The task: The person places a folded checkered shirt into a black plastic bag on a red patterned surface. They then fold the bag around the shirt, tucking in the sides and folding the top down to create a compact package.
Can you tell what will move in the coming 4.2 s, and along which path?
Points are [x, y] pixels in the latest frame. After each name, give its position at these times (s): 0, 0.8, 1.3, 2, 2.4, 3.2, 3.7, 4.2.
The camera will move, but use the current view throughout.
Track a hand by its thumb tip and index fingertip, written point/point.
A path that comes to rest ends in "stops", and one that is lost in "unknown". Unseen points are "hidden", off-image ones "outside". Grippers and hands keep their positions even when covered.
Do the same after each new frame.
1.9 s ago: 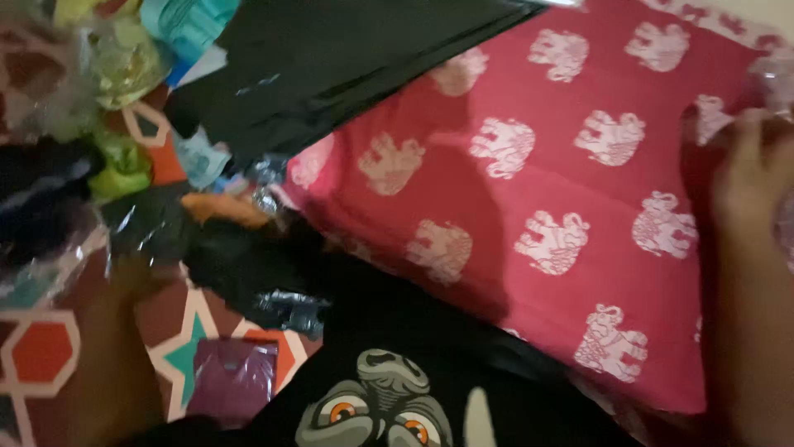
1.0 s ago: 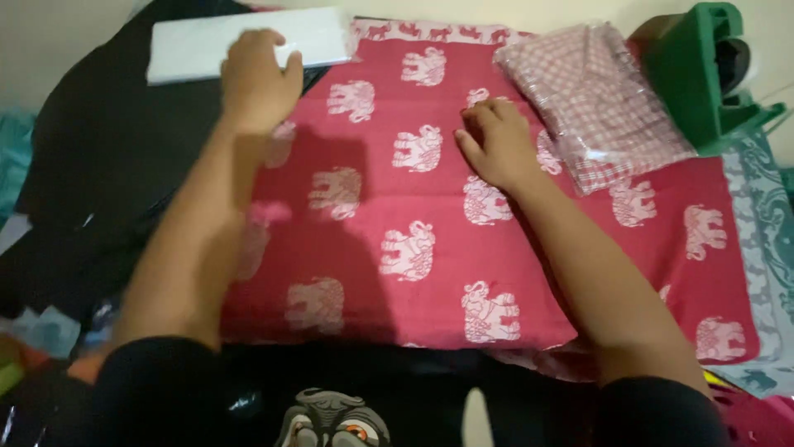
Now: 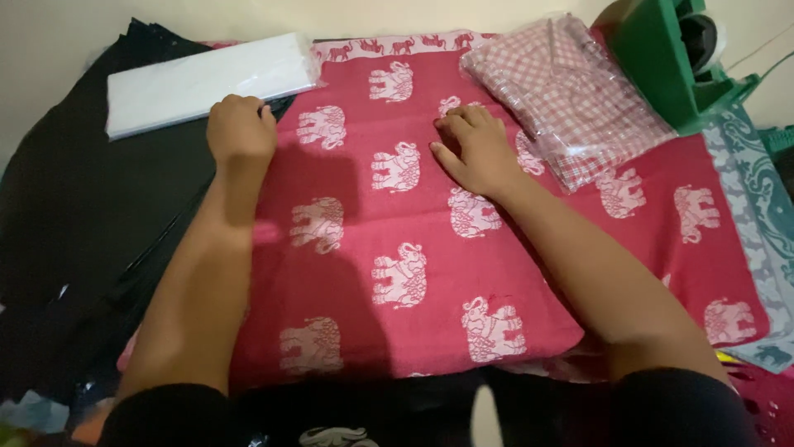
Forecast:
white flat packet in clear wrap: [208, 84] [208, 84] [208, 84] [149, 67] [158, 53] [181, 51] [185, 53] [169, 27]
black plastic bag: [105, 205] [105, 205] [105, 205] [105, 205] [105, 205] [105, 205] [105, 205] [90, 188]
left hand: [265, 110]/[258, 110] [383, 167]/[368, 117] [267, 110]/[254, 103] [247, 118]/[244, 113] [247, 111]/[250, 118] [232, 96]/[233, 106] [250, 100]/[230, 94] [224, 89]/[228, 99]
right hand: [434, 149]/[438, 128] [419, 155]/[428, 112] [419, 136]/[426, 108] [304, 86]/[286, 47] [288, 65]/[293, 53] [291, 71]/[295, 48] [289, 78]/[268, 57] [312, 64]/[312, 56]

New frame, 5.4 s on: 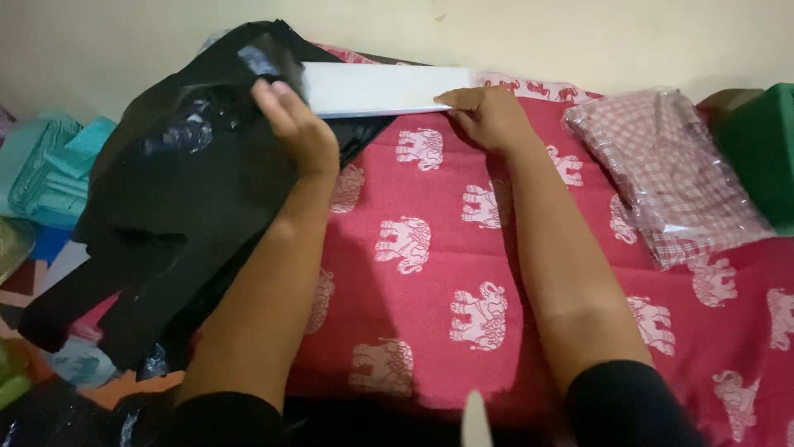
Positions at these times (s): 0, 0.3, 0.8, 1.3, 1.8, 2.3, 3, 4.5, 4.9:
black plastic bag: [186, 174] [223, 168] [268, 168] [463, 170] [477, 182] [488, 199] [476, 189] [477, 179] [486, 175]
left hand: [279, 89]/[272, 75] [397, 107]/[391, 100] [449, 148]/[423, 119] [475, 237]/[435, 212] [491, 189]/[441, 184] [435, 193]/[441, 149] [415, 141]/[380, 146] [351, 179]/[358, 140] [361, 155]/[361, 138]
right hand: [452, 110]/[439, 99] [421, 137]/[409, 110] [442, 101]/[450, 105] [545, 76]/[549, 76] [493, 229]/[512, 185] [527, 233]/[526, 193] [532, 238]/[529, 217] [537, 275]/[543, 218] [532, 267]/[537, 231]

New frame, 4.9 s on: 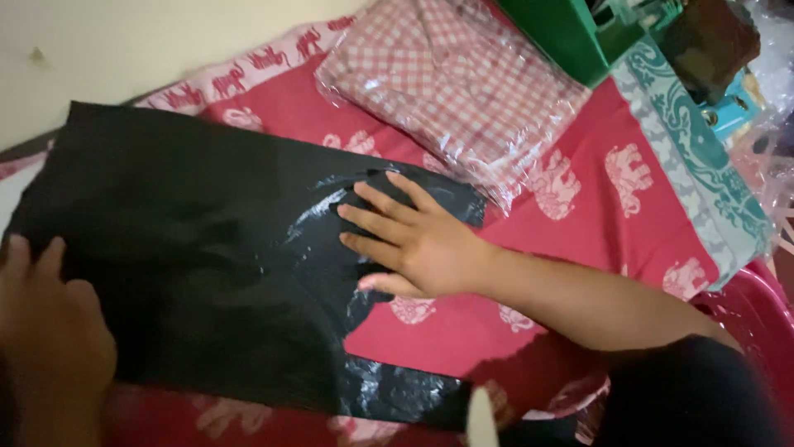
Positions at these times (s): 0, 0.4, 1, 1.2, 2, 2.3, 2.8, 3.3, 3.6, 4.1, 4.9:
black plastic bag: [211, 255] [210, 276] [193, 259] [192, 248] [182, 281] [182, 281] [182, 281] [128, 312] [123, 311] [137, 295] [235, 279]
folded checkered shirt in clear wrap: [453, 93] [453, 93] [453, 93] [453, 93] [459, 101] [470, 91] [417, 121] [341, 181] [349, 184] [412, 175] [301, 262]
left hand: [68, 275]/[56, 244] [48, 276]/[29, 239] [82, 288]/[39, 248] [94, 268]/[48, 239] [327, 138]/[332, 95] [412, 106]/[408, 106] [360, 122]/[358, 117] [273, 292]/[227, 244] [227, 326]/[214, 305] [298, 319]/[275, 212] [199, 255]/[157, 210]
right hand: [359, 290]/[343, 241] [379, 239]/[371, 217] [464, 220]/[460, 205] [466, 224]/[468, 203] [476, 213]/[493, 190] [503, 200]/[499, 172] [496, 199]/[497, 183] [418, 165]/[420, 123] [387, 132]/[391, 118] [447, 116]/[432, 116] [374, 201]/[363, 192]

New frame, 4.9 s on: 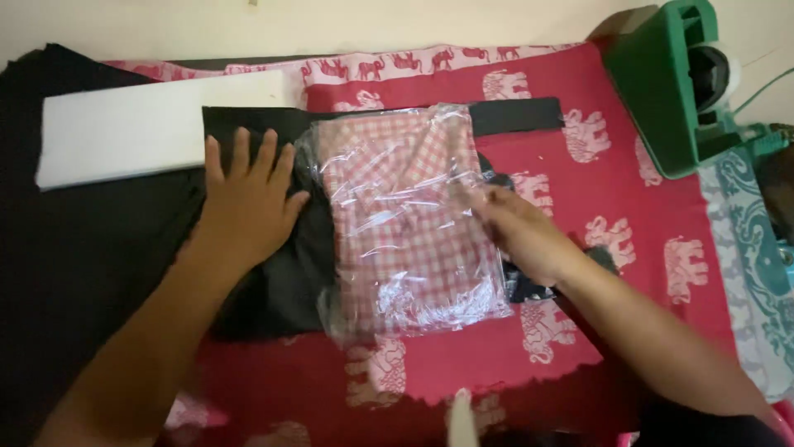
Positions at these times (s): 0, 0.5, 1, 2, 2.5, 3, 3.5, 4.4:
black plastic bag: [347, 217] [346, 215] [346, 215] [346, 215] [346, 215] [351, 205] [299, 195] [293, 196]
folded checkered shirt in clear wrap: [407, 221] [394, 221] [394, 221] [435, 318] [471, 338] [470, 300] [553, 230] [563, 225]
left hand: [307, 194]/[289, 146] [305, 197]/[296, 168] [336, 158]/[321, 168] [442, 234]/[424, 197] [354, 298]/[347, 302] [359, 252]/[350, 198] [298, 264]/[298, 200] [434, 215]/[416, 207]
right hand: [479, 194]/[467, 185] [457, 234]/[464, 182] [460, 228]/[470, 179] [491, 240]/[468, 211] [497, 282]/[466, 211] [510, 253]/[498, 248] [601, 189]/[591, 215] [603, 189]/[594, 188]

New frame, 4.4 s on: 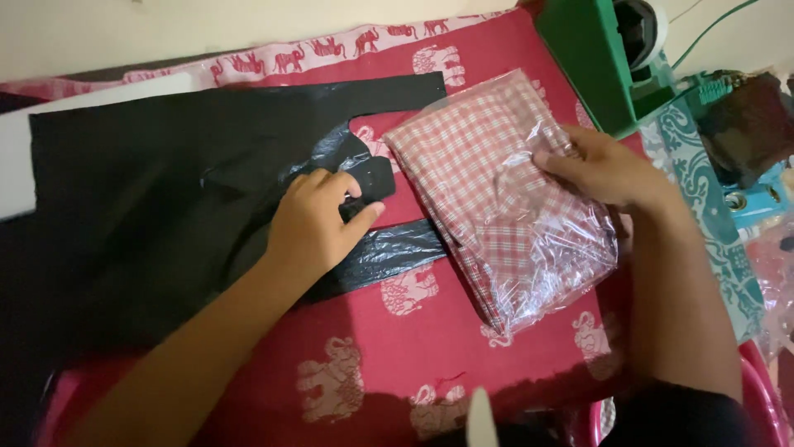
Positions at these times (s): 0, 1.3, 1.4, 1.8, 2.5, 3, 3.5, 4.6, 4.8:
black plastic bag: [205, 209] [186, 201] [184, 199] [188, 202] [184, 234] [224, 228] [200, 218] [231, 198] [232, 194]
folded checkered shirt in clear wrap: [502, 201] [501, 180] [471, 177] [449, 227] [437, 241] [445, 250] [430, 243] [415, 200] [422, 200]
left hand: [372, 208]/[352, 202] [317, 195]/[315, 193] [315, 193]/[314, 190] [328, 203]/[324, 199] [327, 138]/[308, 118] [361, 112]/[356, 110] [379, 358]/[402, 277] [456, 344]/[458, 336] [420, 360]/[441, 319]
right hand: [536, 160]/[530, 160] [551, 146]/[561, 154] [512, 143]/[504, 144] [438, 189]/[439, 196] [418, 188]/[376, 169] [415, 197]/[390, 197] [398, 175]/[390, 176] [398, 104]/[414, 132] [399, 137]/[405, 147]

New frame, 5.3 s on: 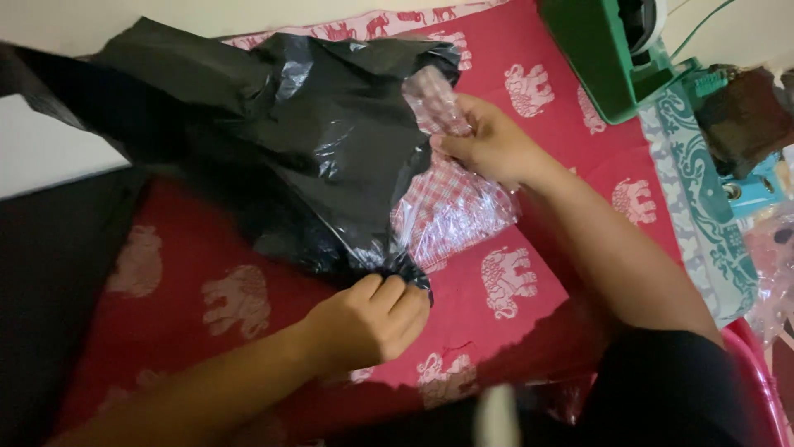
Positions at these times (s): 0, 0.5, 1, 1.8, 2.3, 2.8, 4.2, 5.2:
black plastic bag: [285, 143] [309, 138] [295, 139] [272, 176] [294, 208] [295, 188] [277, 184] [341, 145]
folded checkered shirt in clear wrap: [440, 180] [451, 166] [440, 182] [400, 128] [416, 171] [432, 215] hidden hidden
left hand: [420, 296]/[410, 302] [458, 308]/[452, 311] [430, 289]/[427, 274] [506, 259]/[507, 186] [448, 47]/[432, 63] [396, 90]/outside [100, 253]/[105, 263] [304, 223]/[286, 224]
right hand: [436, 144]/[426, 122] [446, 144]/[446, 132] [441, 187]/[439, 150] [399, 202]/[384, 158] [415, 229]/[386, 216] [428, 186]/[409, 180] [364, 185]/[367, 190] [430, 195]/[456, 224]

